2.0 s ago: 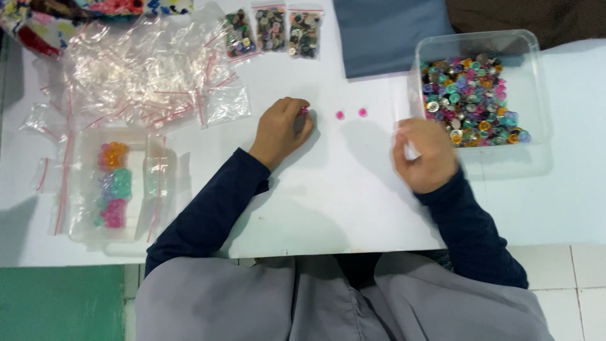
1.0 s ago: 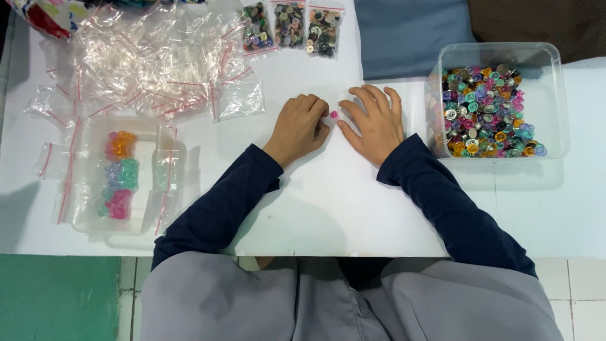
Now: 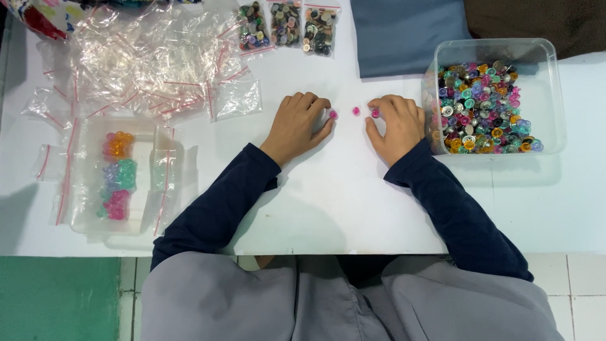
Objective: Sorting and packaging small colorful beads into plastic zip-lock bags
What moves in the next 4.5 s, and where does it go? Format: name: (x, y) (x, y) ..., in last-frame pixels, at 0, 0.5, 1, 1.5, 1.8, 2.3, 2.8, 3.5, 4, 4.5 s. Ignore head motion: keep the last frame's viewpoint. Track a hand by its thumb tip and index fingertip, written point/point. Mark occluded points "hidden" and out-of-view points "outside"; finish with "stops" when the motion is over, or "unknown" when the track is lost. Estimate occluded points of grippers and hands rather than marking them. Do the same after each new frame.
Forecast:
pink translucent bead: (376, 113) (380, 109) (380, 109) (380, 108) (379, 108) hidden hidden hidden (387, 106) (387, 106)
left hand: (332, 121)/(328, 108) (332, 120)/(328, 108) (334, 116)/(333, 105) (319, 124)/(322, 107) (319, 117)/(322, 107) (333, 121)/(332, 103) (335, 114)/(337, 102) (386, 110)/(387, 83) (445, 109)/(455, 110) (448, 94)/(457, 90)
right hand: (369, 122)/(372, 109) (374, 117)/(373, 103) (354, 115)/(355, 109) (357, 116)/(358, 101) (375, 111)/(374, 105) (355, 120)/(359, 106) (359, 112)/(363, 105) (372, 115)/(375, 102) (457, 128)/(470, 92) (454, 121)/(467, 83)

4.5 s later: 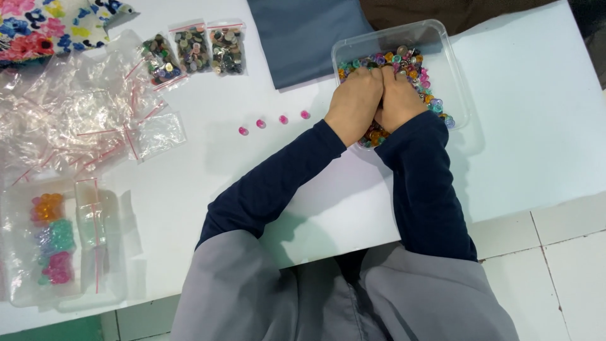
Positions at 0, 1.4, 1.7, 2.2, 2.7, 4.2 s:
left hand: (366, 89)/(371, 84) (358, 87)/(387, 44) (389, 114)/(381, 58) (373, 97)/(365, 89) (385, 93)/(377, 83) (380, 83)/(377, 78)
right hand: (380, 112)/(383, 74) (392, 65)/(390, 51) (394, 62)/(384, 57) (371, 69)/(384, 75) (387, 60)/(398, 83) (414, 43)/(386, 62)

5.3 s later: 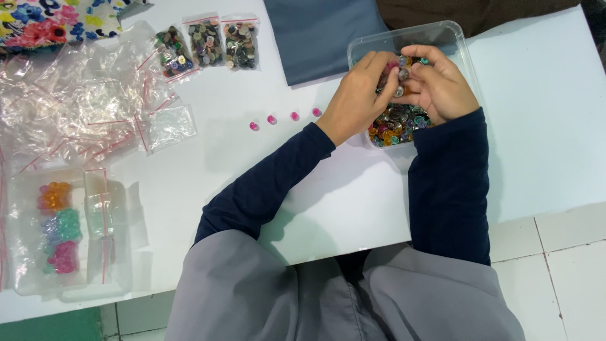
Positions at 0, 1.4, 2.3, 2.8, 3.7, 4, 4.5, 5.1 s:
pink translucent bead: (390, 68) (293, 125) hidden hidden (305, 121) stops
pink translucent bead: hidden (367, 96) (335, 111) (323, 116) stops
left hand: (396, 71)/(398, 67) (297, 129)/(294, 120) (301, 131)/(303, 120) (303, 130)/(307, 118) (378, 95)/(392, 80) (391, 110)/(390, 97) (381, 93)/(383, 91) (399, 85)/(397, 77)
right hand: (412, 68)/(403, 52) (354, 90)/(359, 88) (321, 120)/(316, 117) (323, 118)/(315, 106) (397, 81)/(389, 71) (395, 104)/(389, 74) (399, 114)/(397, 84) (420, 78)/(414, 75)

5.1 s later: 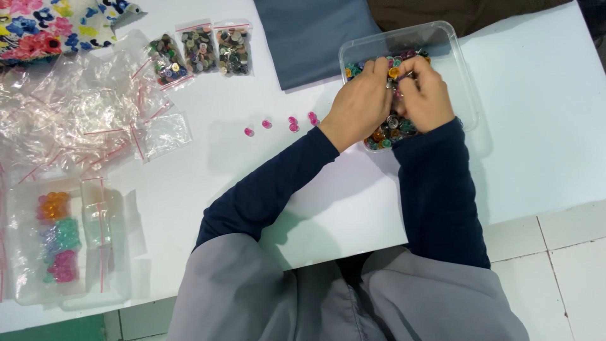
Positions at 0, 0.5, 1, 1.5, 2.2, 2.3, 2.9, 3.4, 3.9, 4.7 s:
pink translucent bead: hidden (406, 89) (399, 82) (398, 77) hidden hidden hidden hidden hidden hidden
pink translucent bead: hidden hidden hidden hidden hidden hidden hidden (389, 83) (389, 75) (411, 65)
left hand: (385, 89)/(383, 82) (385, 83)/(389, 69) (395, 94)/(388, 88) (392, 93)/(386, 89) (388, 90)/(386, 85) (388, 87)/(389, 83) (379, 87)/(394, 74) (381, 88)/(389, 82) (384, 82)/(382, 81) (366, 89)/(363, 88)
right hand: (406, 81)/(400, 79) (414, 65)/(402, 71) (407, 79)/(393, 74) (403, 75)/(395, 67) (401, 71)/(393, 68) (409, 71)/(394, 60) (407, 74)/(397, 57) (407, 74)/(399, 53) (394, 62)/(401, 66) (406, 68)/(410, 46)

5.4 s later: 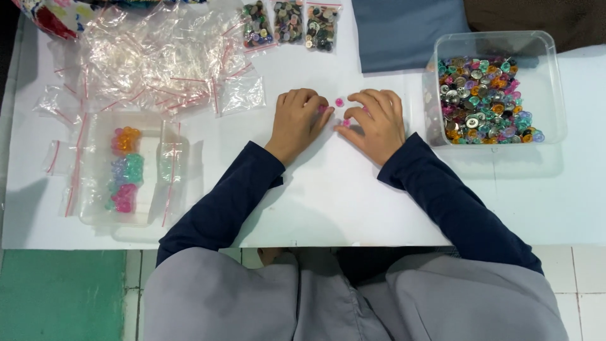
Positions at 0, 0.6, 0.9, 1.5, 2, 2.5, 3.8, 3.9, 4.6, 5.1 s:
pink translucent bead: (322, 108) hidden hidden hidden hidden hidden (333, 112) stops
pink translucent bead: (346, 122) (341, 114) (335, 114) (323, 114) (324, 115) (326, 114) (354, 109) stops
left hand: (331, 109)/(324, 105) (323, 113)/(325, 109) (325, 113)/(329, 106) (329, 113)/(329, 101) (326, 125)/(333, 100) (322, 120)/(334, 99) (451, 118)/(457, 119) (446, 126)/(467, 97) (454, 113)/(460, 98) (464, 95)/(474, 82)
right hand: (335, 124)/(348, 116) (335, 114)/(333, 100) (343, 113)/(340, 102) (345, 111)/(343, 102) (345, 112)/(344, 103) (346, 113)/(344, 101) (468, 111)/(481, 84) (457, 127)/(474, 86) (469, 112)/(470, 108) (496, 88)/(481, 81)

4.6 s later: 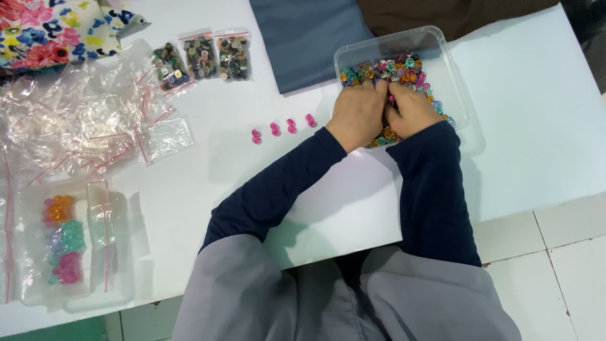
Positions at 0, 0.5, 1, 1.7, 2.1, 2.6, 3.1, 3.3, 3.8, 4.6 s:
left hand: (375, 112)/(375, 97) (372, 96)/(376, 83) (375, 95)/(379, 80) (391, 89)/(390, 69) (387, 89)/(387, 61) (376, 119)/(364, 119) (381, 112)/(380, 113) (376, 110)/(383, 106) (380, 91)/(390, 82) (233, 142)/(228, 135)
right hand: (388, 109)/(389, 104) (398, 85)/(385, 80) (402, 74)/(381, 78) (411, 60)/(387, 70) (422, 52)/(391, 66) (418, 56)/(392, 72) (416, 56)/(392, 72) (414, 57)/(392, 72) (401, 80)/(385, 69) (287, 143)/(282, 138)

